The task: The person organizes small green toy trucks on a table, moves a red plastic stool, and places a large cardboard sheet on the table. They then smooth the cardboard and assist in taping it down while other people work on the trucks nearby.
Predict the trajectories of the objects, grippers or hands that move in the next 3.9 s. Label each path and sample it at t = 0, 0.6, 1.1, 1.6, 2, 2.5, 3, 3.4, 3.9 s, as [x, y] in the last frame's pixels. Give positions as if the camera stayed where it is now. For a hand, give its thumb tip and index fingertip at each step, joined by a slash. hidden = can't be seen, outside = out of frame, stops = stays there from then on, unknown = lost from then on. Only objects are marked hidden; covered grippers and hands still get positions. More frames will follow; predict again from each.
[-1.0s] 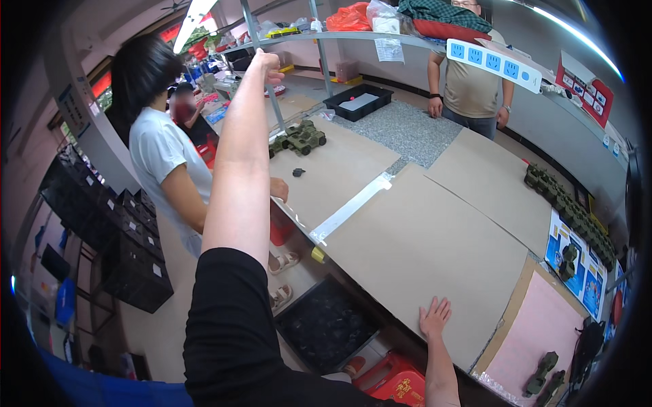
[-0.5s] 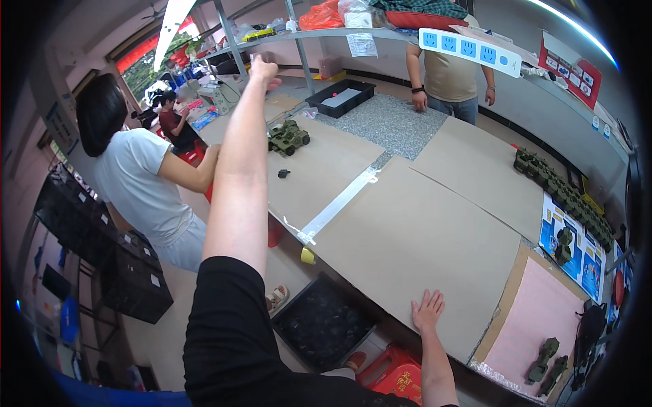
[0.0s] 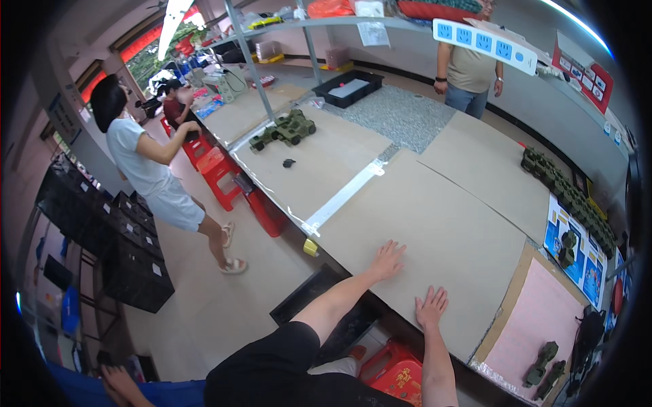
large beige cardboard sheet: [424, 240] [424, 243] [443, 265] [441, 262] [439, 257] [436, 249] [433, 255] [427, 264] [430, 246]
left hand: [399, 261]/[400, 243] [404, 277]/[401, 260] [400, 272]/[397, 255] [399, 270]/[396, 253] [406, 275]/[410, 260] [450, 318]/[446, 296] [451, 324]/[456, 307] [442, 333]/[451, 320] [440, 341]/[449, 319]
right hand: [418, 300]/[434, 288] [417, 302]/[432, 291] [419, 326]/[430, 317] [452, 330]/[466, 322] [450, 328]/[466, 319] [449, 331]/[463, 321] [448, 336]/[462, 324] [446, 336]/[460, 327] [434, 356]/[452, 347]

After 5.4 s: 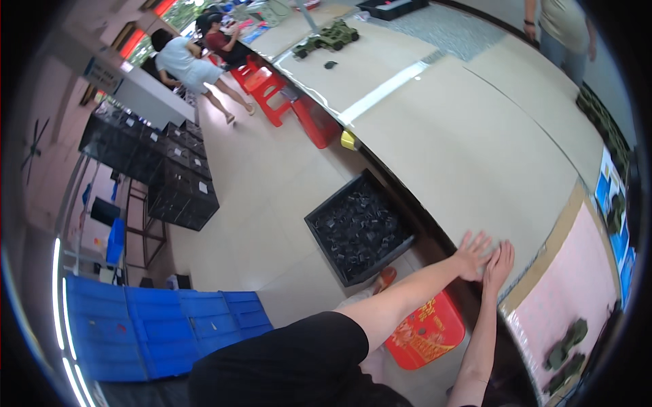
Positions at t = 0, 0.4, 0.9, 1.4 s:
left hand: [482, 282]/[491, 253] [462, 283]/[478, 262] [274, 255]/[279, 253] [276, 170]/[281, 171]
right hand: [498, 252]/[501, 243] [493, 246]/[501, 237] [439, 205]/[448, 194] [333, 101]/[336, 100]

